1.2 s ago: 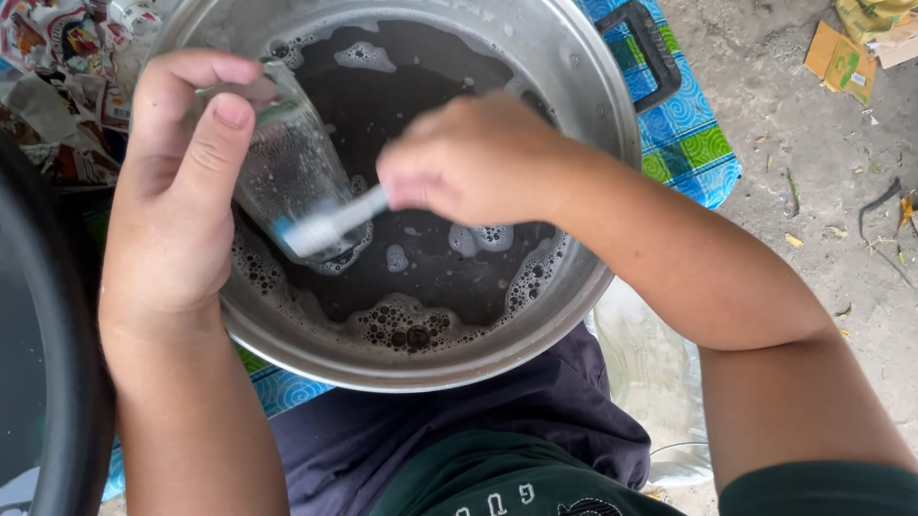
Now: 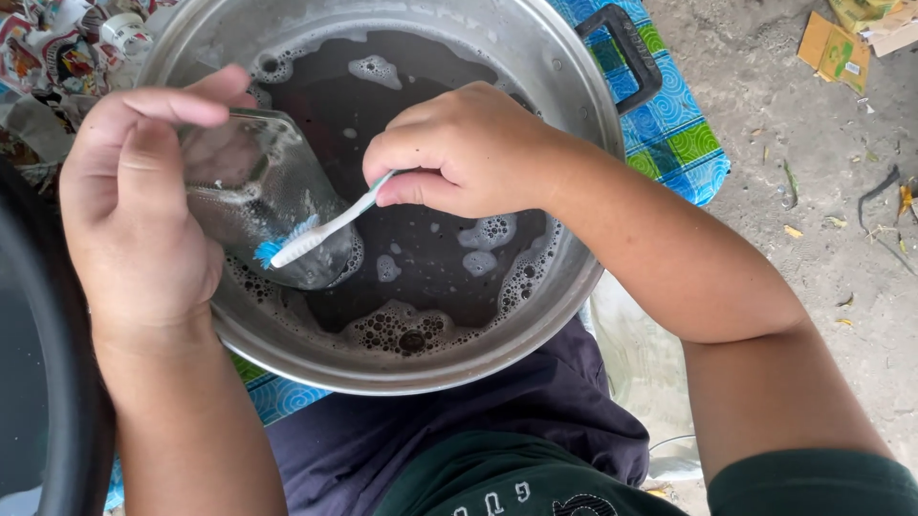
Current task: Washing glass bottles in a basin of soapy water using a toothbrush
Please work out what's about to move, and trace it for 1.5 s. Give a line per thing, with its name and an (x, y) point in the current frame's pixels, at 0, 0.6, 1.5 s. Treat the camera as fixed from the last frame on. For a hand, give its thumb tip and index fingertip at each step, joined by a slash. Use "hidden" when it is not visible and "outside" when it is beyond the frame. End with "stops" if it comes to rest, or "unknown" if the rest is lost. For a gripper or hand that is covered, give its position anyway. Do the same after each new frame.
clear glass bottle: (270, 198) (253, 187) (252, 188)
left hand: (157, 116)/(208, 118) (273, 170)/(216, 90) (212, 140)/(215, 95)
right hand: (384, 191)/(388, 187) (379, 206)/(393, 205) (377, 187)/(396, 193)

